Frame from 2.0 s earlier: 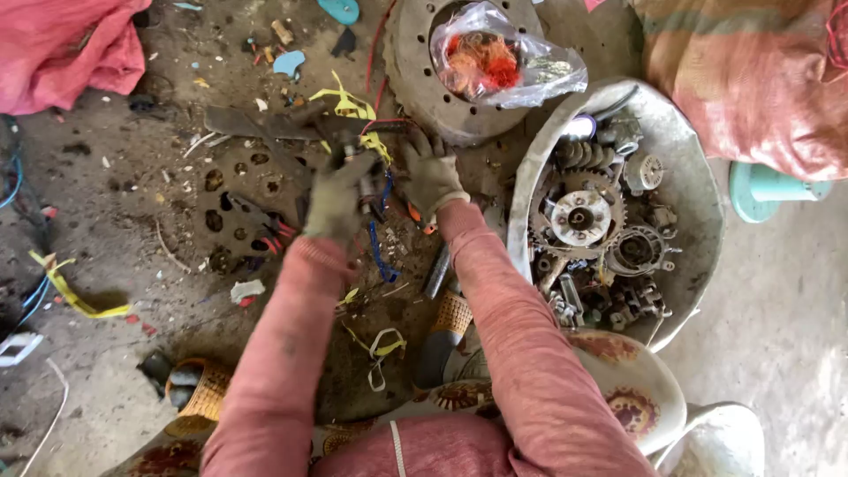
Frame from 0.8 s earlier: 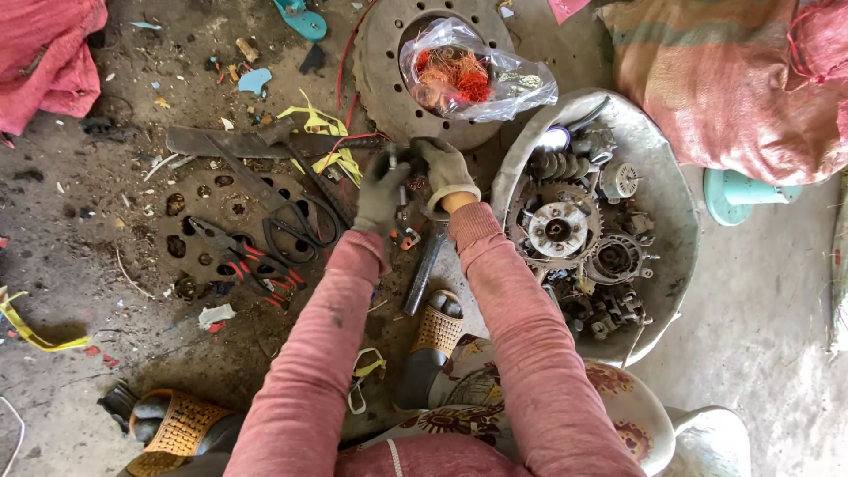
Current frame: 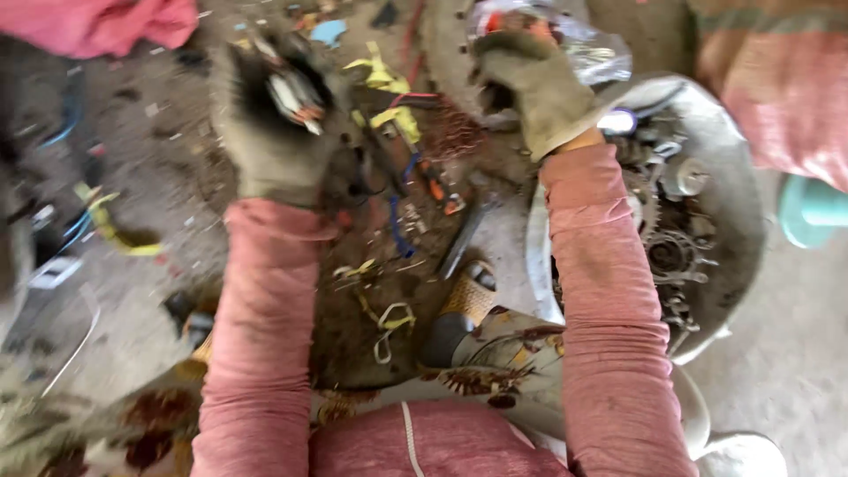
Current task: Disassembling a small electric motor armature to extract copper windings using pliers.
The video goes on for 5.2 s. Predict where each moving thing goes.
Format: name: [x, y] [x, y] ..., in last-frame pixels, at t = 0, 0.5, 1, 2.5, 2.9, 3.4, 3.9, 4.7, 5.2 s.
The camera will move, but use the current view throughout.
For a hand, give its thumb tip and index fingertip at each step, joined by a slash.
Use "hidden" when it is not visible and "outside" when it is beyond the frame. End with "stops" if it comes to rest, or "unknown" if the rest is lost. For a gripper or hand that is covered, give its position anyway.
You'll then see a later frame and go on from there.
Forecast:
small motor armature with copper windings: [293, 93] [69, 139] [72, 199] [95, 228] [114, 216] [151, 116] [189, 105] [233, 140] [240, 141]
large black-handled metal shears: [355, 152] [355, 152] [295, 166] [310, 163] [325, 154] [326, 152] [230, 223] [315, 307] [357, 277]
left hand: [219, 47]/[262, 28] outside/[2, 63] outside [192, 203]/outside [217, 217]/outside [74, 101]/[143, 58] [249, 139]/[201, 57] [272, 152]/[183, 74] [277, 156]/[154, 62]
right hand: [496, 57]/[480, 55] [305, 206]/[297, 158] [337, 174]/[356, 127] [351, 170]/[352, 124] [361, 165]/[366, 117] [365, 143]/[356, 143] [397, 174]/[355, 169] [425, 304]/[389, 230] [420, 286]/[397, 232]

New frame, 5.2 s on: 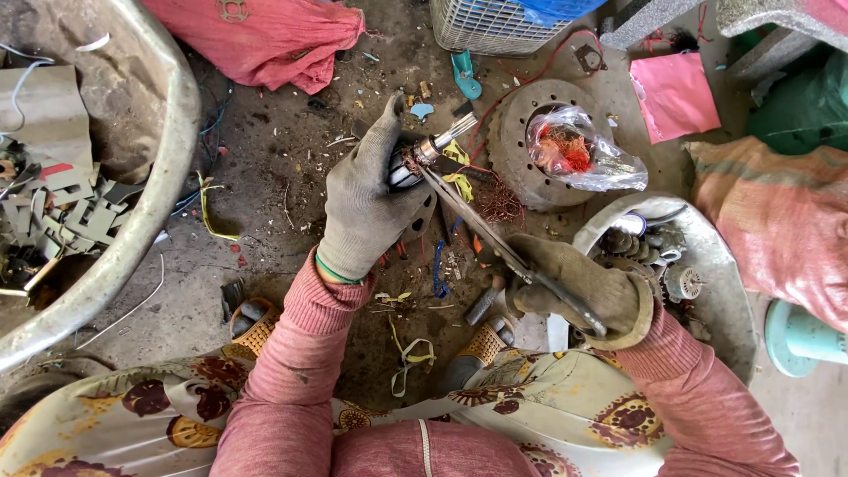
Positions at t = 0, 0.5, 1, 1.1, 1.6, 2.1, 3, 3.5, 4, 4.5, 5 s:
small motor armature with copper windings: [416, 158] [419, 161] [417, 168] [419, 168] [421, 164] [421, 172] [401, 174] [405, 174] [409, 176] [407, 182] [419, 183]
large black-handled metal shears: [511, 258] [514, 261] [529, 262] [526, 264] [521, 261] [526, 261] [522, 267] [523, 265] [520, 269] [511, 273] [515, 262]
left hand: [429, 176]/[395, 94] [439, 183]/[410, 112] [442, 190]/[425, 126] [443, 187]/[426, 125] [424, 181]/[414, 115] [425, 189]/[422, 127] [437, 194]/[416, 129] [439, 197]/[422, 133] [435, 192]/[427, 128] [442, 188]/[416, 130] [438, 195]/[429, 137]
right hand: [512, 303]/[487, 262] [507, 306]/[490, 257] [537, 317]/[504, 259] [536, 317]/[501, 261] [515, 309]/[497, 268] [520, 308]/[507, 273] [542, 309]/[510, 276] [524, 313]/[497, 265] [560, 319]/[495, 278] [506, 323]/[486, 283] [505, 313]/[501, 242]

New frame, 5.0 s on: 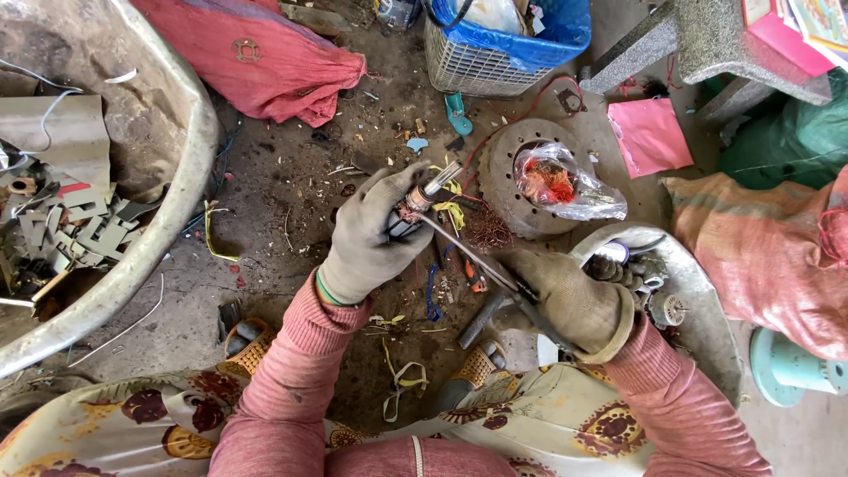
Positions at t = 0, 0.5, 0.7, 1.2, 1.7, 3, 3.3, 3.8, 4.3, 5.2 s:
small motor armature with copper windings: [412, 207] [419, 212] [419, 218] [419, 223] [412, 209] [419, 213] [425, 219] [427, 225] [420, 222] [417, 210]
large black-handled metal shears: [501, 281] [504, 269] [504, 264] [506, 270] [503, 274] [510, 272] [510, 269] [508, 264] [506, 282] [501, 280]
left hand: [429, 218]/[422, 166] [429, 210]/[419, 162] [442, 230]/[433, 182] [436, 251]/[446, 203] [430, 234]/[429, 180] [445, 231]/[434, 177] [448, 237]/[439, 184] [442, 258]/[453, 213] [432, 261]/[448, 216] [422, 236]/[432, 210]
right hand: [492, 330]/[487, 262] [486, 301]/[501, 267] [493, 281]/[511, 245] [489, 298]/[497, 256] [496, 310]/[499, 252] [502, 304]/[512, 250] [502, 309]/[511, 252] [510, 278]/[516, 244] [497, 323]/[500, 284] [493, 300]/[502, 282]

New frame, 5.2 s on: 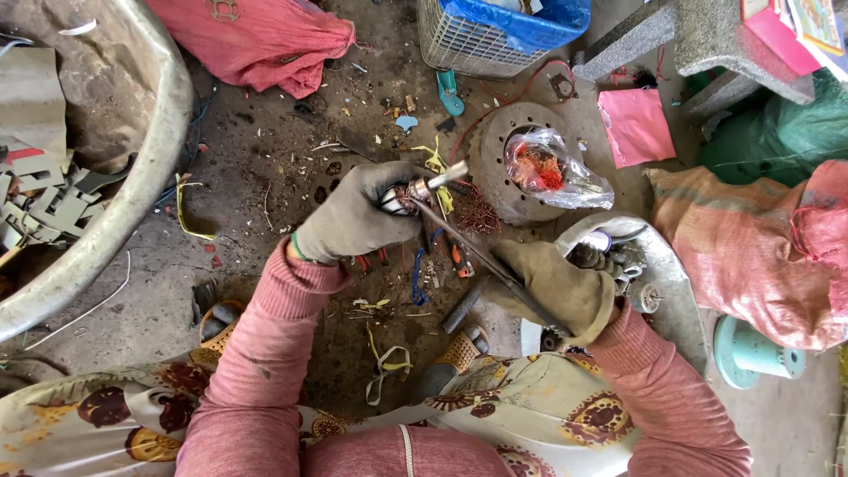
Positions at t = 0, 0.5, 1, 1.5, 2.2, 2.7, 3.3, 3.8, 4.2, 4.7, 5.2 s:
small motor armature with copper windings: [409, 193] [403, 173] [408, 178] [419, 189] [419, 195] [417, 174] [430, 167] [421, 160] [424, 172] stops
large black-handled metal shears: [493, 269] [495, 270] [493, 274] [484, 256] [499, 269] [494, 263] [514, 260] [515, 280] [510, 282] [507, 278] [536, 277]
left hand: [414, 221]/[426, 194] [421, 201]/[422, 157] [435, 199]/[425, 152] [433, 228]/[437, 191] [433, 216]/[435, 188] [415, 199]/[414, 160] [412, 153]/[417, 131] [443, 182]/[435, 136] [449, 199]/[441, 146] [454, 201]/[442, 149] [406, 184]/[407, 161]
right hand: [484, 288]/[494, 270] [486, 307]/[475, 282] [481, 312]/[472, 281] [487, 262]/[499, 253] [487, 283]/[502, 258] [505, 276]/[518, 269] [510, 280]/[530, 259] [509, 311]/[492, 287] [504, 311]/[489, 258] [495, 309]/[482, 278] [508, 318]/[501, 303]

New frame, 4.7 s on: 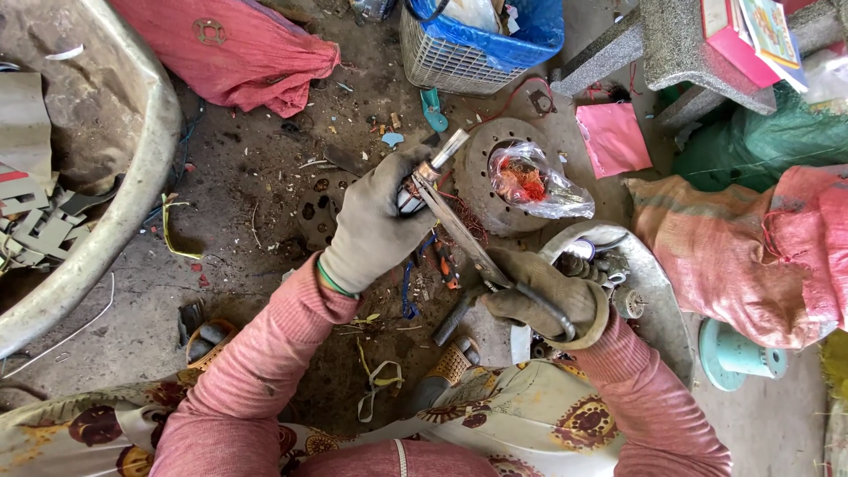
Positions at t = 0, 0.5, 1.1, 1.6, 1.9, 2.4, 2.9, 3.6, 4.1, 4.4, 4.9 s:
small motor armature with copper windings: [419, 183] [416, 179] [400, 153] [372, 175] [347, 167] [333, 168] [353, 189] [393, 187] [418, 207] stops
large black-handled metal shears: [493, 270] [519, 267] [415, 232] stops
red-handled pliers: hidden hidden hidden [377, 252] [377, 252] hidden hidden [454, 238] [451, 244] stops
left hand: [442, 204]/[430, 155] [397, 190]/[396, 168] [419, 180]/[384, 111] [409, 198]/[361, 129] [390, 174]/[372, 160] [388, 182]/[340, 126] [398, 197]/[357, 123] [402, 187]/[395, 124] [402, 209]/[426, 155] [401, 202]/[428, 162] [402, 210]/[434, 164]
right hand: [486, 308]/[472, 279] [498, 316]/[491, 302] [428, 222]/[430, 207] [447, 203]/[452, 191] [452, 290]/[448, 273] [331, 249]/[338, 219] [369, 183]/[342, 164] [459, 268]/[450, 220] [446, 275]/[446, 235] [443, 271]/[443, 232] [441, 273]/[445, 241]

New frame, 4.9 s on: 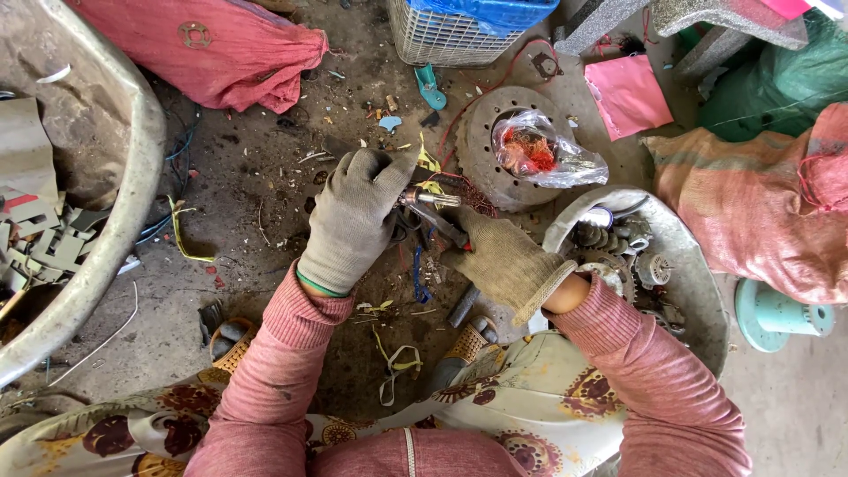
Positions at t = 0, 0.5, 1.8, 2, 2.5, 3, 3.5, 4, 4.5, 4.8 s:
small motor armature with copper windings: [408, 197] [391, 192] [392, 203] [393, 184] [391, 226] [383, 243] [382, 234] [371, 221] [358, 203] [350, 157]
red-handled pliers: [448, 229] [439, 237] [433, 266] [421, 255] [443, 279] [437, 285] [429, 278] [420, 276] [432, 246] [381, 217]
left hand: [392, 198]/[415, 148] [418, 207]/[420, 173] [418, 215]/[396, 159] [386, 179]/[387, 149] [339, 184]/[421, 186] [365, 218]/[407, 193] [361, 194]/[400, 181] [339, 172]/[409, 181] [270, 162]/[389, 157] [352, 196]/[352, 118]
right hand: [439, 259]/[443, 225] [435, 266]/[441, 234] [438, 301]/[429, 285] [408, 297]/[414, 273] [428, 322]/[421, 287] [423, 322]/[418, 278] [421, 320]/[414, 294] [412, 316]/[411, 273] [424, 298]/[420, 273] [380, 238]/[389, 228]

